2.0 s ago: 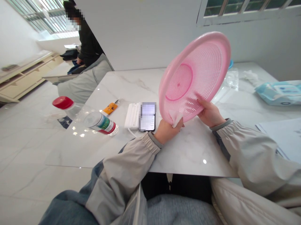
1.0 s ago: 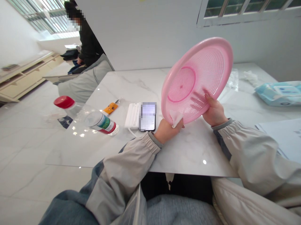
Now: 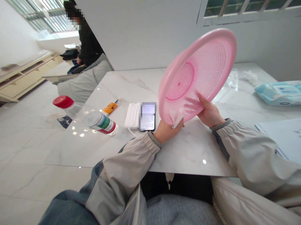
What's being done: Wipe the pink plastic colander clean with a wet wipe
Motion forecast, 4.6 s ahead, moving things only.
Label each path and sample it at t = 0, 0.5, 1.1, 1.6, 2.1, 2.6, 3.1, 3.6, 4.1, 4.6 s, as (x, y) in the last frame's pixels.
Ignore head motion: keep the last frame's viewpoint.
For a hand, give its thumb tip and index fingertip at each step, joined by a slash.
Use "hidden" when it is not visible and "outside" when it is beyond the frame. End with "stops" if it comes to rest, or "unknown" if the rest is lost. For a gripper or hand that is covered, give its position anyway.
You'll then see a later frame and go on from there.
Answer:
pink plastic colander: (195, 77) (197, 76) (198, 75) (198, 74) (193, 75) (198, 72) (207, 67) (206, 70) (204, 75) (202, 75)
white wet wipe: (177, 120) (178, 119) (178, 119) (179, 118) (179, 117) (182, 113) (183, 108) (175, 105) (174, 107) (174, 107)
right hand: (198, 94)/(194, 91) (194, 96)/(190, 93) (193, 98)/(188, 96) (193, 98)/(187, 95) (193, 98)/(188, 96) (197, 96)/(193, 94) (204, 94)/(201, 92) (196, 96)/(192, 94) (195, 97)/(188, 96) (192, 100)/(185, 98)

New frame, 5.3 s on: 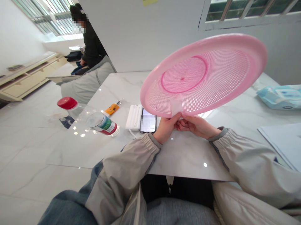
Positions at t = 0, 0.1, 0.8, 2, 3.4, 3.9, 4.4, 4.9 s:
pink plastic colander: (202, 76) (207, 77) (197, 74) (192, 74) (199, 75) (192, 76) (189, 83) (188, 84)
white wet wipe: (177, 109) (178, 110) (188, 108) (192, 104) (192, 108) (193, 106) (202, 105) (202, 105)
left hand: (184, 112)/(183, 121) (185, 113)/(183, 122) (180, 109)/(181, 120) (178, 109)/(180, 123) (181, 110)/(182, 123) (180, 110)/(179, 126) (183, 114)/(178, 130) (184, 113)/(180, 129)
right hand: (182, 114)/(182, 123) (182, 114)/(180, 123) (190, 109)/(191, 109) (194, 104)/(199, 108) (186, 111)/(187, 115) (193, 106)/(200, 112) (204, 99)/(209, 103) (199, 100)/(202, 102)

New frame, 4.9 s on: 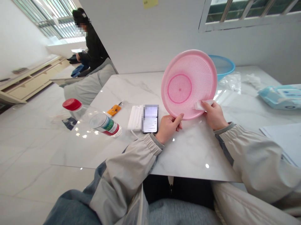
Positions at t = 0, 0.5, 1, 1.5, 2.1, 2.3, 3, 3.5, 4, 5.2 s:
pink plastic colander: (189, 84) (191, 89) (195, 86) (195, 85) (191, 82) (193, 77) (179, 81) (170, 82) (185, 94) (185, 95)
white wet wipe: (203, 105) (205, 110) (207, 109) (206, 108) (203, 105) (205, 104) (200, 100) (196, 108) (209, 105) (197, 114)
left hand: (185, 113)/(181, 129) (187, 115)/(183, 131) (189, 116)/(184, 133) (187, 116)/(183, 132) (188, 115)/(183, 131) (188, 115)/(183, 130) (182, 110)/(180, 126) (177, 108)/(178, 123) (181, 109)/(180, 125) (185, 115)/(181, 123)
right hand: (200, 100)/(202, 102) (199, 107)/(203, 103) (202, 106)/(206, 96) (201, 105)/(202, 99) (193, 108)/(194, 104) (193, 107)/(194, 103) (202, 100)/(209, 102) (203, 98)/(206, 102) (217, 93)/(218, 97) (218, 94)/(216, 100)

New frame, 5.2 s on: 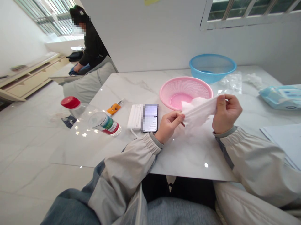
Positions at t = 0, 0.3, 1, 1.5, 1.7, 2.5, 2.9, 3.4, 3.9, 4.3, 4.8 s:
pink plastic colander: (186, 94) (186, 94) (186, 94) (186, 94) (186, 94) (186, 94) (196, 80) (212, 68) (203, 76) (208, 77) (212, 77)
white wet wipe: (198, 114) (193, 116) (190, 112) (195, 115) (191, 117) (196, 112) (198, 107) (202, 103) stops
left hand: (186, 115)/(182, 123) (181, 110)/(178, 113) (177, 111)/(172, 99) (179, 117)/(189, 111) (179, 116)/(188, 111) (180, 118)/(187, 113) (190, 124)/(197, 120) (180, 108)/(177, 111) (183, 112)/(186, 120) (187, 116)/(188, 124) (186, 115)/(188, 124)
right hand: (220, 94)/(217, 100) (210, 97)/(211, 100) (202, 104)/(207, 90) (208, 102)/(205, 96) (200, 112)/(194, 113) (187, 108)/(180, 121) (195, 112)/(194, 110) (199, 109)/(198, 106) (201, 105)/(202, 97) (200, 106)/(202, 93) (200, 106)/(203, 94)

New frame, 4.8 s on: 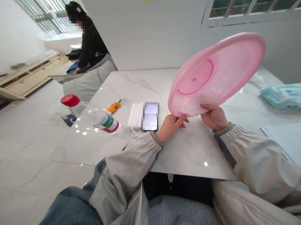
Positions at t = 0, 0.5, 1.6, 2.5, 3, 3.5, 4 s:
pink plastic colander: (213, 75) (202, 73) (205, 73) (211, 73) (217, 73) (215, 73) (219, 72)
right hand: (200, 104)/(203, 93) (200, 103)/(202, 98) (199, 105)/(210, 88) (199, 102)/(202, 93) (197, 103)/(202, 95) (203, 100)/(210, 94) (201, 100)/(204, 95)

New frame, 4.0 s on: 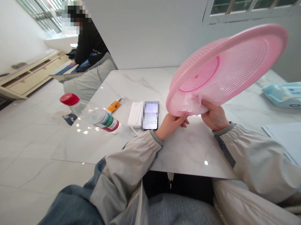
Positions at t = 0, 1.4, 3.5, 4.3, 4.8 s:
pink plastic colander: (220, 71) (224, 68) (202, 67) (201, 68) (199, 72)
left hand: (189, 112)/(187, 123) (189, 113)/(186, 125) (193, 114)/(187, 126) (186, 112)/(184, 121) (192, 118)/(188, 125)
right hand: (202, 99)/(205, 94) (199, 101)/(203, 98) (194, 106)/(198, 107) (191, 108)/(193, 108) unknown

